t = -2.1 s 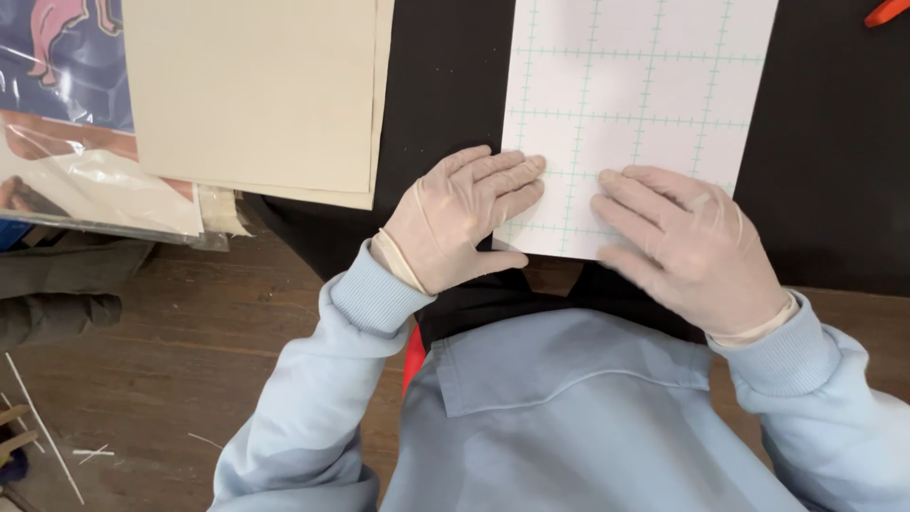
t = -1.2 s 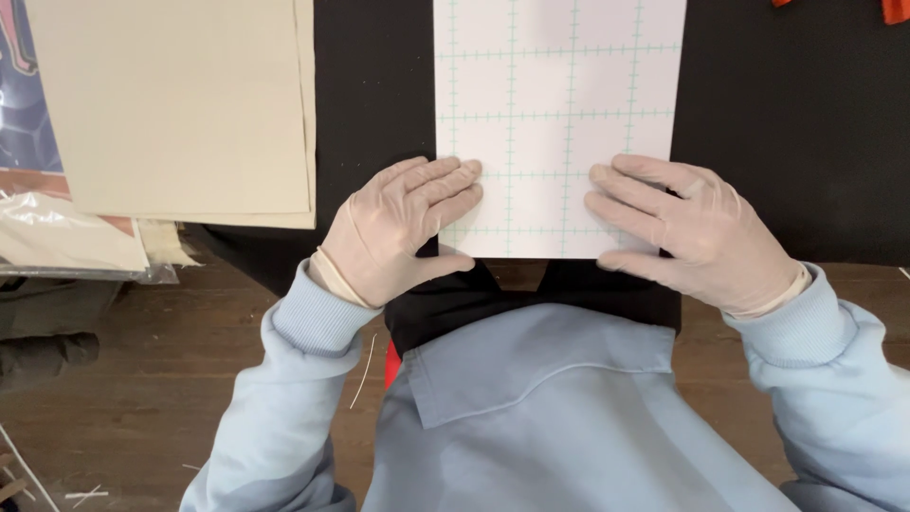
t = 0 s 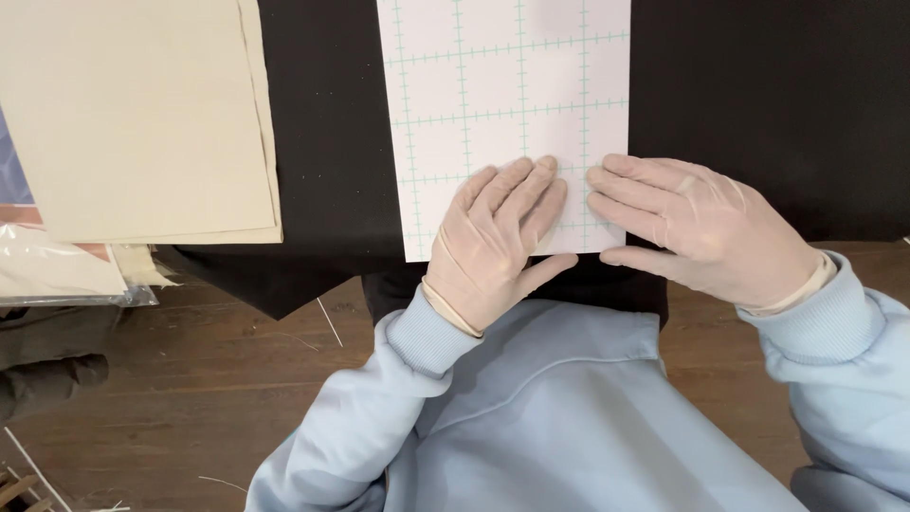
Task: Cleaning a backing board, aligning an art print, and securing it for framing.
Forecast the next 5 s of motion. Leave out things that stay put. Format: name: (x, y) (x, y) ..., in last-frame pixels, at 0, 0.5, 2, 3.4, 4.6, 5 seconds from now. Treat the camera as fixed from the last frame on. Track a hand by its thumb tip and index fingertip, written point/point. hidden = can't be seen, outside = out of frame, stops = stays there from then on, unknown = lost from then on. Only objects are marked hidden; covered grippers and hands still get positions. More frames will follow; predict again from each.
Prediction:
white backing board with green grid: (509, 85) (509, 85) (509, 85) (509, 85) (468, 98) (411, 126)
left hand: (571, 257)/(557, 177) (574, 259)/(558, 177) (564, 256)/(559, 179) (597, 372)/(588, 327) outside (474, 211)/(496, 155)
right hand: (609, 255)/(600, 197) (603, 251)/(598, 194) (585, 249)/(597, 193) (559, 35)/outside (538, 316)/(521, 273) (531, 289)/(524, 240)

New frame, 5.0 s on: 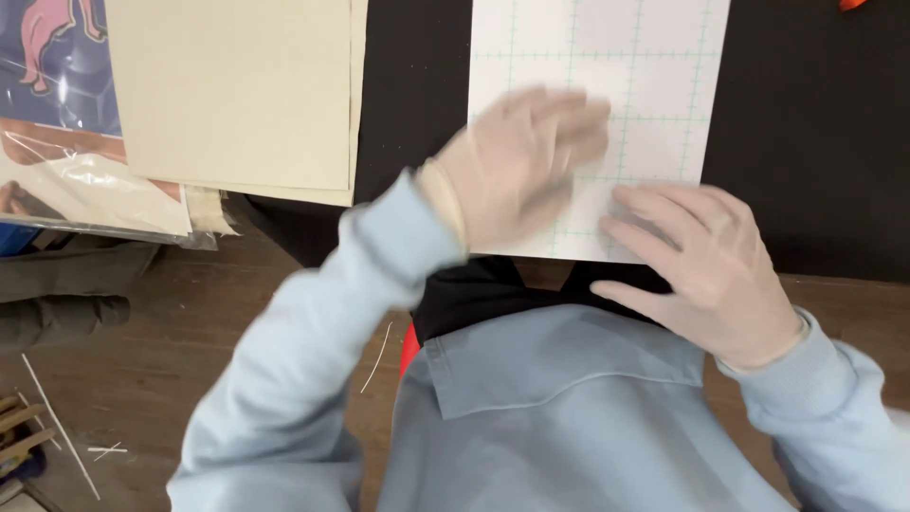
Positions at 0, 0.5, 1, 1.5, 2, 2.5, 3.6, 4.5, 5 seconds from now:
left hand: (564, 190)/(602, 136) (576, 281)/(591, 184) (541, 283)/(563, 186) (526, 269)/(545, 171) (552, 267)/(542, 169) (547, 272)/(539, 163) (543, 236)/(550, 178) (568, 287)/(576, 225) (590, 294)/(582, 211)
right hand: (611, 277)/(619, 225) (608, 262)/(605, 228) (634, 275)/(634, 228) (644, 249)/(640, 218) (636, 243)/(636, 226) (637, 241)/(644, 227) (644, 221)/(654, 210) (654, 213)/(665, 199) (657, 233)/(658, 218)

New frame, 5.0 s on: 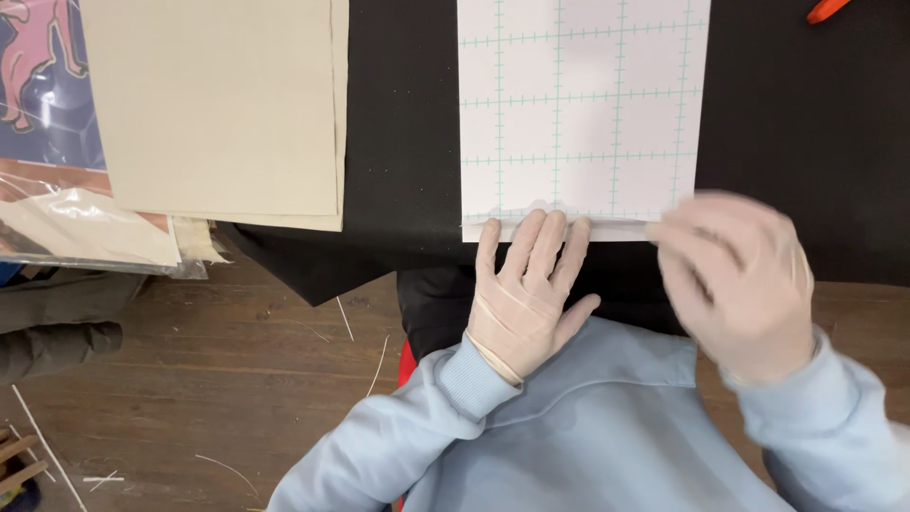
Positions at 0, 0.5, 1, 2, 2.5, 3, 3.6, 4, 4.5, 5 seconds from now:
left hand: (593, 301)/(583, 220) (583, 295)/(583, 220) (585, 294)/(578, 216) (583, 294)/(574, 215) (585, 294)/(572, 214) (582, 296)/(567, 215) (567, 292)/(548, 218) (557, 291)/(536, 217) stops
right hand: (658, 241)/(658, 226) (594, 289)/(604, 223) (577, 306)/(609, 223) (572, 315)/(607, 224) (564, 315)/(600, 224) (566, 315)/(603, 224) (585, 317)/(610, 226) (605, 315)/(628, 228) (642, 309)/(661, 229) (696, 302)/(696, 237)

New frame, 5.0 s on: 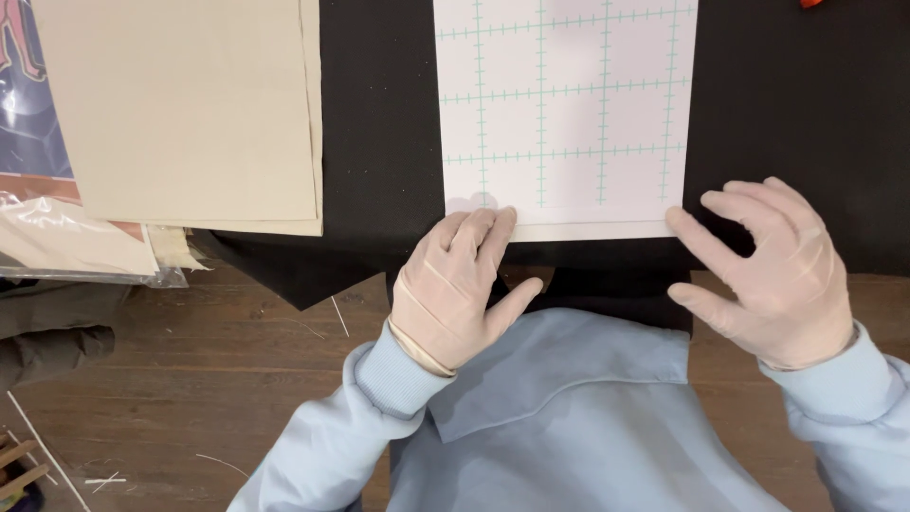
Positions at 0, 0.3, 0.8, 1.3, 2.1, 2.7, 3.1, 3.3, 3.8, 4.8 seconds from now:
white backing board with green grid: (564, 71) (564, 71) (564, 71) (564, 71) (564, 71) (564, 71) (564, 71) (564, 71) (537, 89) (527, 109)
left hand: (534, 282)/(503, 209) (514, 268)/(506, 207) (472, 219)/(500, 204) (490, 201)/(525, 203) (494, 200)/(521, 199) unknown
right hand: (676, 292)/(675, 225) (666, 257)/(657, 222) (599, 236)/(584, 226) (540, 238)/(530, 227) (469, 280)/(440, 270) (625, 355)/(613, 321) (662, 131)/(648, 73) outside outside (573, 317)/(532, 283)

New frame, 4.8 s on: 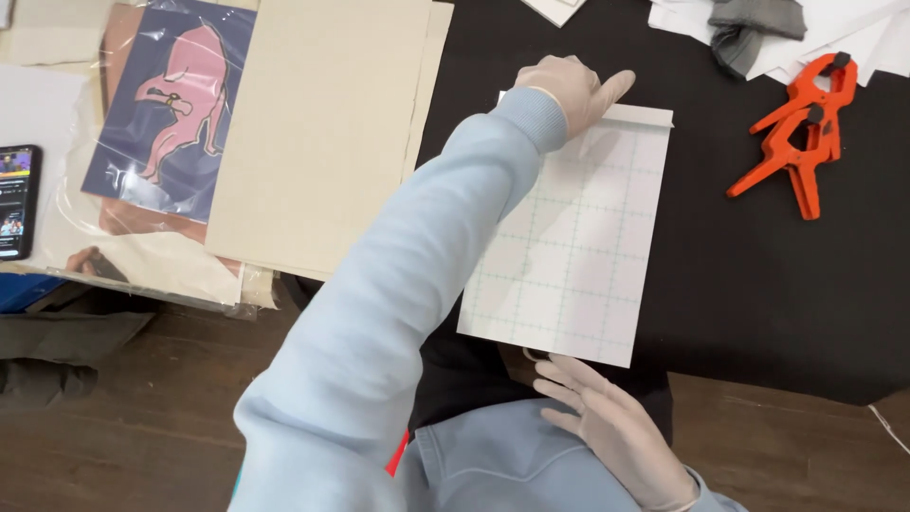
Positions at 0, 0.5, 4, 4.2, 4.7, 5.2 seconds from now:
white backing board with green grid: (569, 228) (587, 237) (587, 237) (587, 237) (587, 237) hidden
blue art print with pink figure: (173, 107) (173, 107) (647, 25) (747, 62) (641, 215) (621, 235)
left hand: (618, 86)/(602, 91) (368, 59)/(349, 32) (441, 127)/(443, 45) (568, 104)/(566, 18) (568, 212)/(553, 167) (550, 223)/(524, 178)

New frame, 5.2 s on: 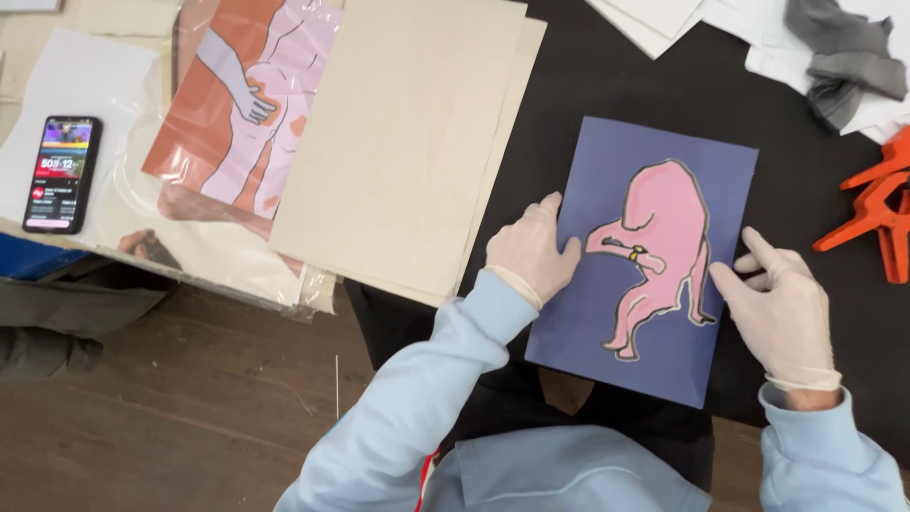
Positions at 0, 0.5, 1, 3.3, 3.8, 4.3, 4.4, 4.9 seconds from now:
blue art print with pink figure: (646, 259) (652, 286) (652, 286) (652, 286) (652, 286) (652, 286) (665, 249) (655, 238)
white rectangular foam strip: (657, 9) outside (679, 9) hidden hidden hidden outside (683, 448)
white rectangular foam strip: (640, 34) (616, 29) (659, 34) hidden hidden outside stops
left hand: (577, 241)/(554, 192) (521, 366)/(519, 334) (504, 364)/(506, 336) (93, 213)/(81, 187) (131, 227)/(102, 187) (564, 371)/(593, 336) (579, 361)/(606, 340) (592, 352)/(618, 339)
right hand: (720, 270)/(754, 231) (631, 56)/outside (675, 60)/(717, 21) unknown

